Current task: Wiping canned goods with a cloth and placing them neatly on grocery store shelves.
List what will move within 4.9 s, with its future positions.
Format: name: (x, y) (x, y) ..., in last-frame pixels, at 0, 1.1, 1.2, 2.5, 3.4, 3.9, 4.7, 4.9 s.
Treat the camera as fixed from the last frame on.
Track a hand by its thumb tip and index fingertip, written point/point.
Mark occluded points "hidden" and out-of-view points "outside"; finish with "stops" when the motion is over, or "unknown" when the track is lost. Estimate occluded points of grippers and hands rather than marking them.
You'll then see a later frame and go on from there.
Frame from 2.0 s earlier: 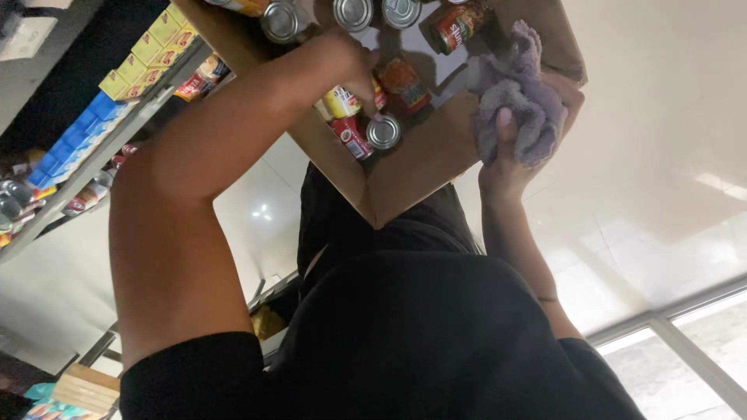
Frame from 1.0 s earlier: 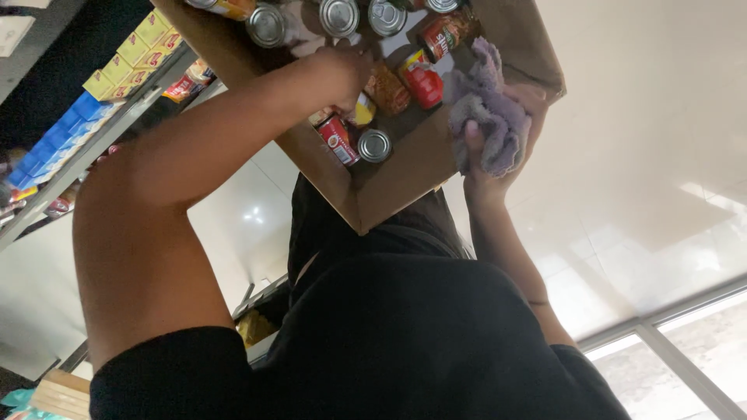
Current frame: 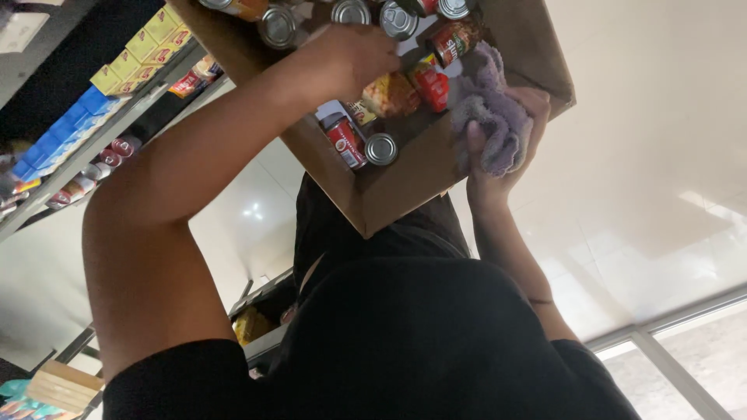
purple cloth: (490, 117) (484, 133) (486, 134) (482, 116) (18, 303) outside (43, 401) (43, 377)
orange pork and beans can: (376, 93) (370, 130) (372, 131) (279, 224) (140, 334) (125, 324) (148, 377) (154, 359)
orange pork and beans can: (402, 94) (401, 124) (402, 122) (388, 209) outside outside outside outside
left hand: (360, 80)/(377, 70) (367, 140)/(402, 103) (365, 141)/(402, 101) (257, 146)/(323, 170) (117, 290)/(115, 264) (82, 285)/(105, 266) (104, 371)/(102, 340) (108, 353)/(104, 326)
right hand: (468, 125)/(506, 98) (462, 141)/(498, 114) (465, 142)/(501, 114) (460, 157)/(456, 103) (62, 317)/outside outside (74, 401)/(39, 413) (69, 383)/(42, 390)

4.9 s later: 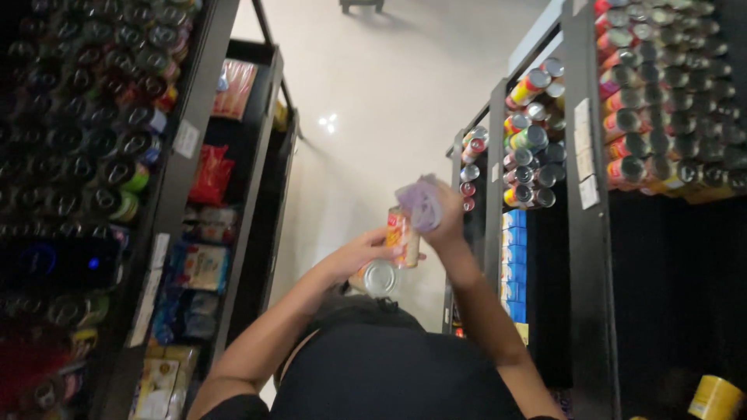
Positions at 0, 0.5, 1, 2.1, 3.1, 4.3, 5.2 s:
purple cloth: (420, 202) (421, 223) (496, 247) (599, 218) (656, 224) (534, 182) (495, 209)
orange pork and beans can: (375, 276) (382, 256) (464, 217) (558, 192) (631, 184) stops
orange pork and beans can: (403, 237) (389, 201) (453, 260) (501, 191) (551, 187) (513, 181) (519, 178)
left hand: (401, 248)/(415, 241) (394, 217)/(406, 221) (472, 243)/(474, 207) (529, 205)/(560, 198) (587, 156)/(570, 197) (532, 156)/(531, 195) (529, 168)/(531, 186)
right hand: (403, 205)/(413, 190) (417, 240)/(411, 214) (490, 241)/(500, 224) (629, 210)/(642, 218) (635, 212)/(678, 213) (501, 180)/(531, 175) (494, 211)/(511, 208)

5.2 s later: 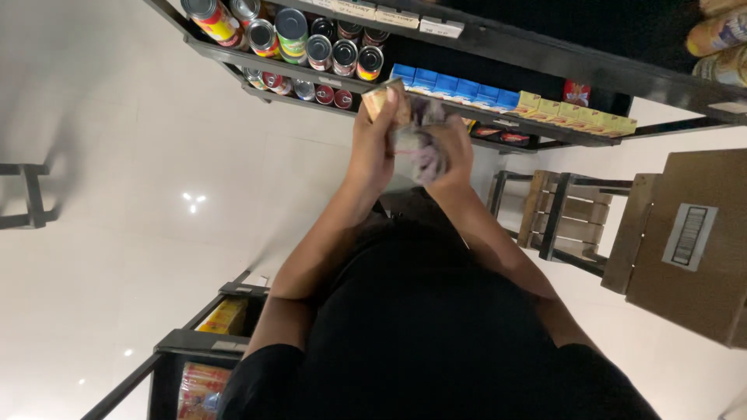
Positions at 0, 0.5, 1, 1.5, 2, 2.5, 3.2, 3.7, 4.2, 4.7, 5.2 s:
purple cloth: (423, 146) (406, 147) (449, 104) (475, 65) outside (532, 28) outside (515, 7) (578, 30) (735, 237) outside
orange pork and beans can: (386, 105) (400, 106) (424, 133) (460, 38) outside outside outside outside outside hidden hidden
left hand: (382, 95)/(395, 88) (370, 87)/(409, 94) (424, 115)/(428, 104) (452, 48)/(445, 23) outside outside outside outside (521, 42)/(521, 19) (678, 176)/(703, 165) (658, 243)/(688, 232)
right hand: (423, 146)/(427, 128) (399, 158)/(387, 147) (434, 106)/(444, 89) (447, 67)/(483, 1) outside outside outside outside (564, 34)/(599, 17) (707, 233)/outside outside

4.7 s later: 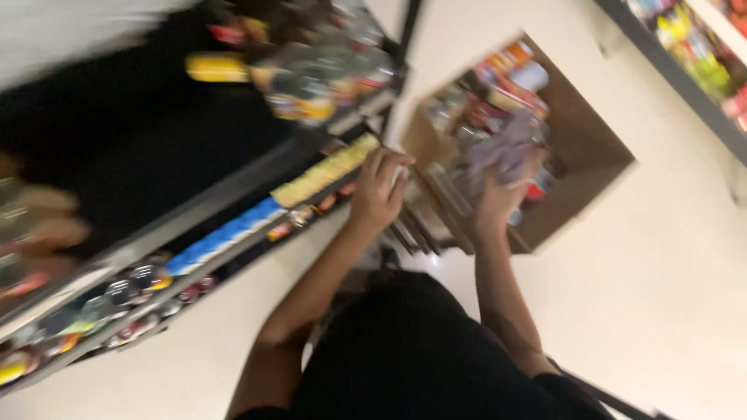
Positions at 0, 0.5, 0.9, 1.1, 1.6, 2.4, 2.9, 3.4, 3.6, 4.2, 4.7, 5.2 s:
purple cloth: (504, 157) (605, 174) (593, 166) (610, 174) (625, 192) (598, 177) (554, 187) (549, 196) (547, 211) (302, 296) (270, 334) (212, 267)
yellow-label can: hidden (492, 189) (492, 189) (492, 189) (492, 189) (495, 209) (498, 224) (484, 228) (462, 239) (293, 260) (221, 324) (179, 274)
red can with yellow band: hidden (530, 172) (518, 188) (514, 193) (527, 181) (529, 167) (529, 167) (529, 167) (529, 167) (529, 167) hidden hidden
left hand: (402, 173)/(406, 156) (484, 188)/(494, 163) (496, 199)/(516, 190) (488, 201)/(512, 194) (487, 195)/(537, 187) (489, 205)/(497, 196) (518, 216)/(524, 192) (501, 236)/(502, 191) (464, 247)/(487, 226) (272, 263)/(301, 252) (206, 321)/(203, 313) (158, 288)/(155, 277)
right hand: (487, 169)/(525, 147) (587, 170)/(629, 166) (586, 164)/(620, 163) (604, 169)/(636, 171) (622, 186)/(650, 189) (594, 172)/(617, 173) (537, 186)/(556, 173) (534, 211)/(534, 186) (548, 222)/(529, 211) (319, 301)/(292, 301) (267, 344)/(255, 335) (204, 300)/(193, 271)

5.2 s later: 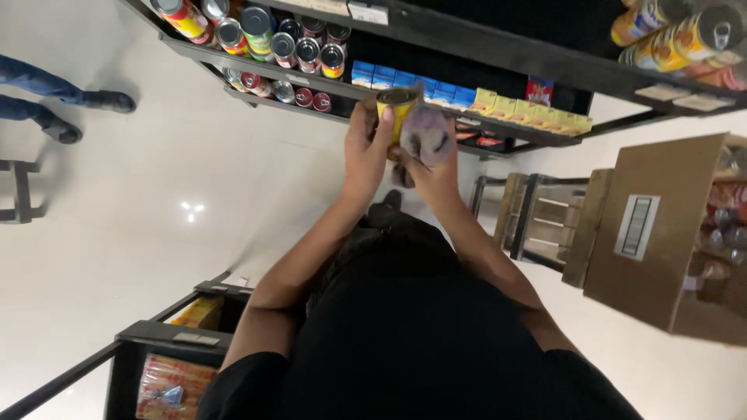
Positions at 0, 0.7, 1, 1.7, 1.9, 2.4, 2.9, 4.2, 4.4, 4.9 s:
purple cloth: (427, 134) (420, 83) (459, 33) (380, 96) (387, 75) (416, 7) (401, 5) outside (487, 75) (511, 217)
yellow-label can: (394, 115) (404, 129) (380, 77) (345, 30) (356, 10) outside outside hidden hidden hidden
left hand: (391, 114)/(383, 102) (392, 90)/(411, 114) (392, 61)/(395, 50) (353, 26)/(372, 3) (377, 10)/outside outside outside outside (451, 90)/(457, 50) (519, 202)/(523, 187)
right hand: (393, 153)/(412, 124) (407, 80)/(406, 87) (427, 26)/(435, 27) (395, 55)/(382, 44) (398, 41)/(385, 35) outside outside outside (506, 72)/(537, 73) (528, 211)/(542, 209)

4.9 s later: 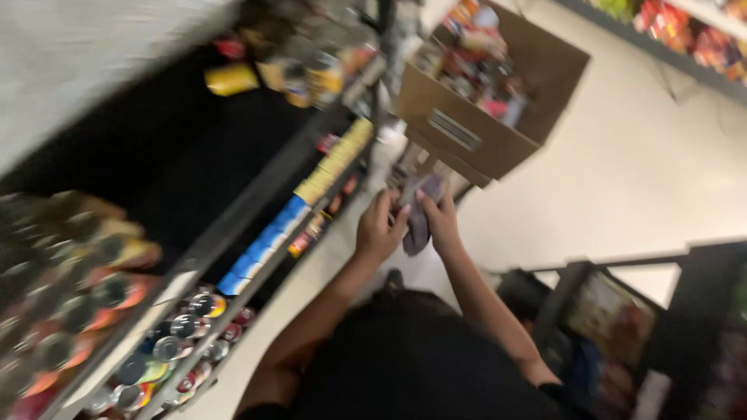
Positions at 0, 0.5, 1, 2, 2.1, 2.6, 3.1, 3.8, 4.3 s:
purple cloth: (420, 212) (538, 211) (586, 219) (588, 144) (609, 123) (518, 102) hidden hidden (560, 11)
red can with yellow band: hidden (557, 105) (557, 105) (557, 105) (557, 105) (557, 105) hidden hidden (523, 101)
left hand: (407, 207)/(398, 197) (534, 205)/(523, 199) (584, 210)/(574, 204) (525, 175)/(517, 161) (517, 166)/(509, 155) (530, 112)/(521, 101) (519, 99)/(520, 85) (528, 94)/(523, 85) (523, 101)/(520, 87)
right hand: (423, 194)/(427, 181) (538, 202)/(539, 192) (584, 212)/(583, 204) (572, 153)/(606, 137) (583, 135)/(622, 120) (523, 111)/(511, 110) (498, 109)/(480, 98) (500, 87)/(484, 68) outside

